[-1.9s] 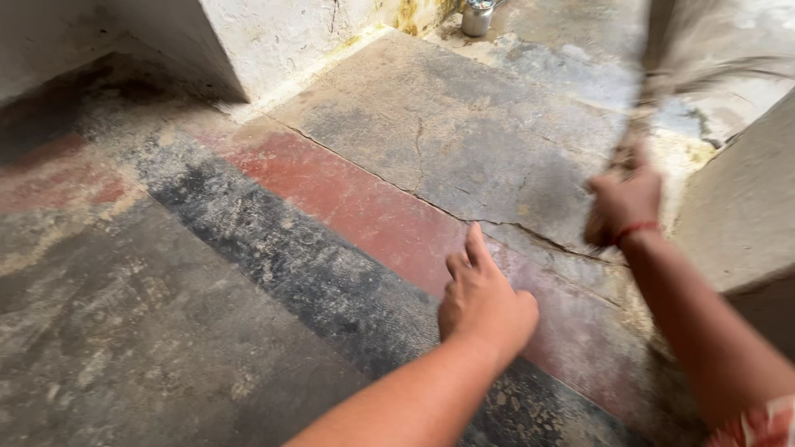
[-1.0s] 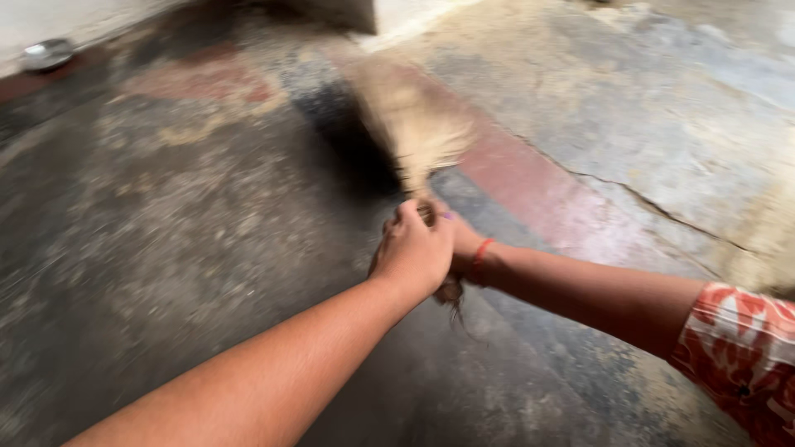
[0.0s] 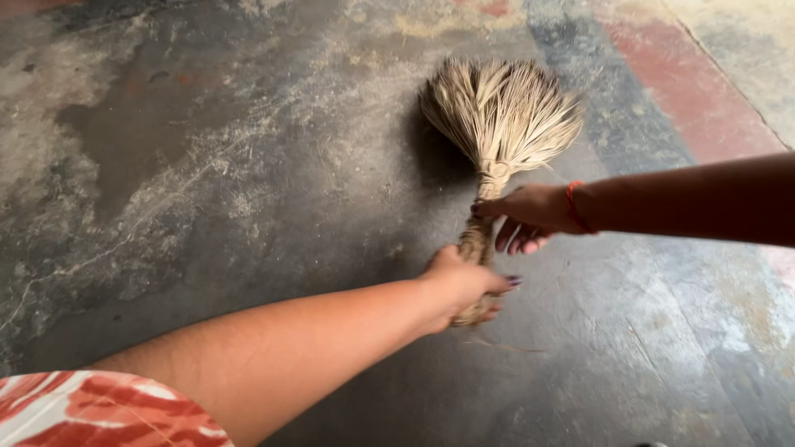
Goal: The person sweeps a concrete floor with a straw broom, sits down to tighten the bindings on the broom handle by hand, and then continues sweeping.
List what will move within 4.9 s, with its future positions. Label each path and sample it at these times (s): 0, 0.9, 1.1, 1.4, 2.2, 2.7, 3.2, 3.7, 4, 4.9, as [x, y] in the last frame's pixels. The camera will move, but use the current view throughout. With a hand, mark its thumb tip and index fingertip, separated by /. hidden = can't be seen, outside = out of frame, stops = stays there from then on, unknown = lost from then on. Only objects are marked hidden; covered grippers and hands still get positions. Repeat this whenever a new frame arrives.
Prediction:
straw broom: [493, 174] [464, 170] [463, 175] [466, 176] [480, 159] [461, 155] [550, 21] [646, 116] [235, 145] [209, 151]
left hand: [513, 279]/[476, 262] [447, 260]/[430, 264] [446, 261]/[429, 265] [444, 264]/[428, 263] [420, 256]/[412, 226] [432, 276]/[416, 256] [623, 188]/[523, 182] [771, 219]/[658, 234] [256, 252]/[258, 283] [194, 247]/[167, 250]
right hand: [482, 210]/[490, 232] [447, 255]/[443, 271] [446, 248]/[442, 273] [451, 263]/[448, 274] [434, 228]/[431, 231] [410, 230]/[420, 243] [623, 197]/[619, 167] [622, 211]/[633, 237] [180, 248]/[239, 252] [181, 242]/[221, 257]

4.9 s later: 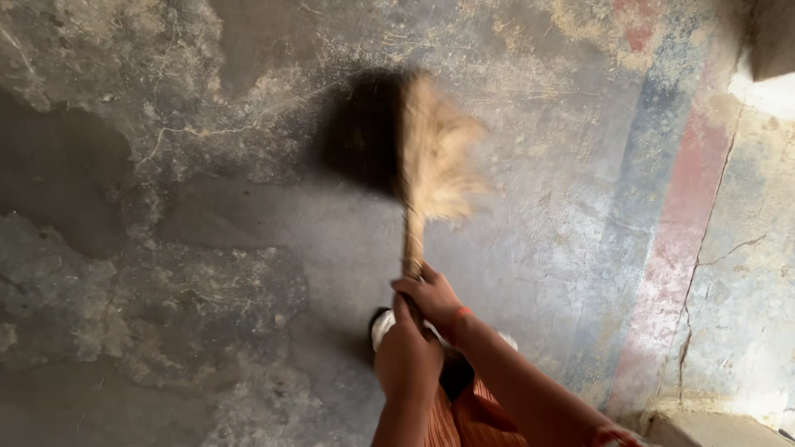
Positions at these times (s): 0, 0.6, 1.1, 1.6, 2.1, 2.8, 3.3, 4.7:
straw broom: [415, 211] [598, 201] [505, 207] [491, 150] [504, 151] [474, 197] [477, 192] [547, 233]
left hand: [432, 324]/[400, 291] [535, 309]/[524, 266] [528, 349]/[497, 323] [443, 290]/[431, 274] [441, 251]/[437, 244] [471, 263]/[463, 249] [479, 292]/[455, 251] [448, 280]/[467, 243]
right hand: [400, 280]/[403, 275] [536, 258]/[540, 256] [486, 270]/[487, 257] [459, 224]/[473, 196] [482, 191]/[485, 188] [450, 221]/[450, 225] [455, 208]/[456, 208] [505, 227]/[499, 236]

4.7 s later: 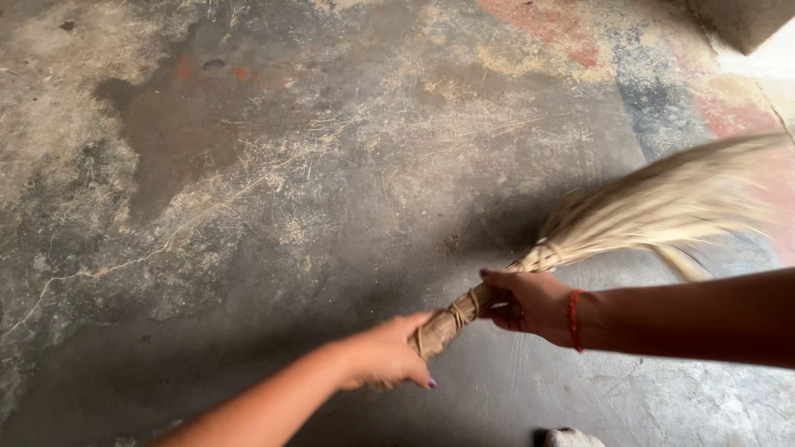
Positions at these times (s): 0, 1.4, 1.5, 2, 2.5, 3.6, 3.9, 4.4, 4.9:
straw broom: [543, 255] [483, 186] [451, 165] [573, 218] [494, 238] [537, 206] [435, 197] [509, 135] [475, 147]
left hand: [422, 383]/[441, 319] [451, 320]/[433, 280] [440, 315]/[409, 271] [431, 324]/[452, 268] [454, 369]/[432, 353] [460, 344]/[455, 291] [401, 348]/[378, 297] [469, 299]/[447, 242] [496, 281]/[459, 241]
right hand: [482, 273]/[483, 292] [448, 221]/[454, 229] [424, 210]/[428, 215] [503, 231]/[502, 248] [453, 267]/[466, 287] [490, 231]/[497, 247] [399, 238]/[407, 248] [468, 182]/[472, 185] [448, 187]/[455, 184]

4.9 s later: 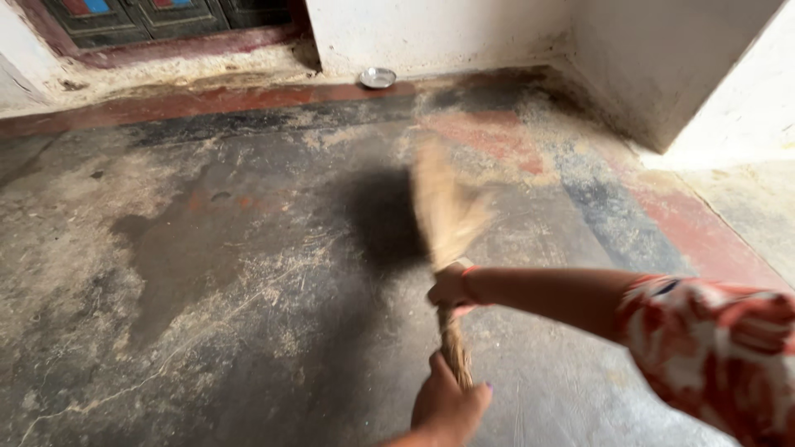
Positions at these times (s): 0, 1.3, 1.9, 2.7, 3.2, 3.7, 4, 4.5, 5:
straw broom: [445, 261] [366, 253] [491, 235] [351, 223] [539, 163] [426, 194] [318, 248] [358, 298] [447, 177]
left hand: [479, 392]/[440, 353] [444, 334]/[422, 328] [449, 340]/[441, 307] [483, 345]/[437, 341] [447, 320]/[441, 307] [438, 353]/[434, 335] [422, 354]/[407, 324] [445, 382]/[434, 321] [434, 351]/[387, 307]
right hand: [427, 297]/[434, 294] [389, 327]/[391, 310] [424, 285]/[441, 292] [416, 325]/[402, 269] [539, 220]/[542, 194] [463, 243]/[453, 226] [393, 319]/[373, 273] [427, 317]/[420, 307] [460, 242]/[476, 224]

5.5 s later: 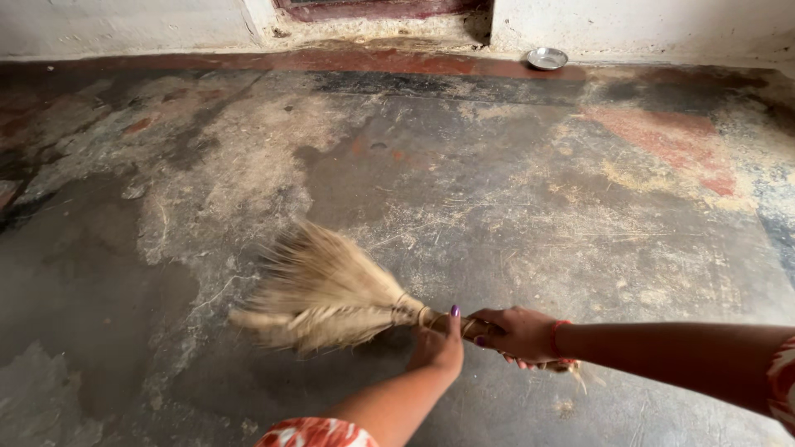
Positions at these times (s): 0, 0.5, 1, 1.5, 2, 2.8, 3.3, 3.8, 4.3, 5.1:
straw broom: [410, 312] [646, 166] [464, 249] [519, 246] [521, 235] [583, 258] [598, 342] [546, 314] outside [769, 383]
left hand: [456, 304]/[423, 318] [504, 287]/[460, 271] [539, 262]/[472, 256] [567, 267]/[507, 248] [556, 259]/[513, 247] [612, 314]/[580, 322] [641, 390]/[600, 384] [537, 406]/[558, 406] outside outside
right hand: [485, 337]/[474, 319] [641, 210]/[652, 228] [549, 300]/[538, 271] [573, 296]/[575, 304] [571, 333]/[568, 275] [575, 347]/[575, 324] [602, 392]/[614, 388] [575, 415]/[585, 373] outside outside

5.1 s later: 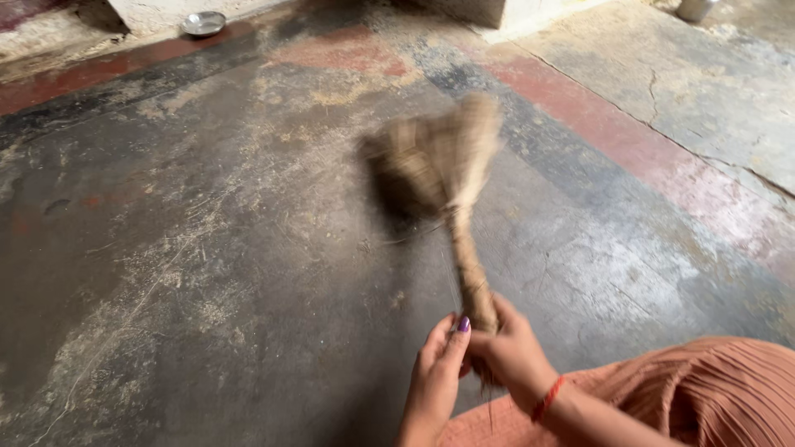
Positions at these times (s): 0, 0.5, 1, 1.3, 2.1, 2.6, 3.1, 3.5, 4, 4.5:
straw broom: [457, 217] [297, 307] [477, 259] [352, 235] [421, 211] [266, 297] [449, 230] [247, 293] [468, 253] [214, 300]
left hand: [462, 322]/[460, 313] [419, 358]/[369, 336] [492, 355]/[482, 335] [452, 334]/[429, 326] [473, 332]/[456, 313] [370, 324]/[342, 322] [471, 340]/[458, 319] [350, 323]/[316, 314] [452, 353]/[449, 319] [332, 325]/[306, 318]
right hand: [461, 332]/[466, 302] [434, 408]/[401, 343] [470, 382]/[472, 339] [439, 377]/[423, 320] [439, 362]/[440, 302] [431, 339]/[422, 322] [464, 346]/[449, 333] [419, 357]/[396, 364] [431, 364]/[434, 353] [406, 381]/[384, 335]

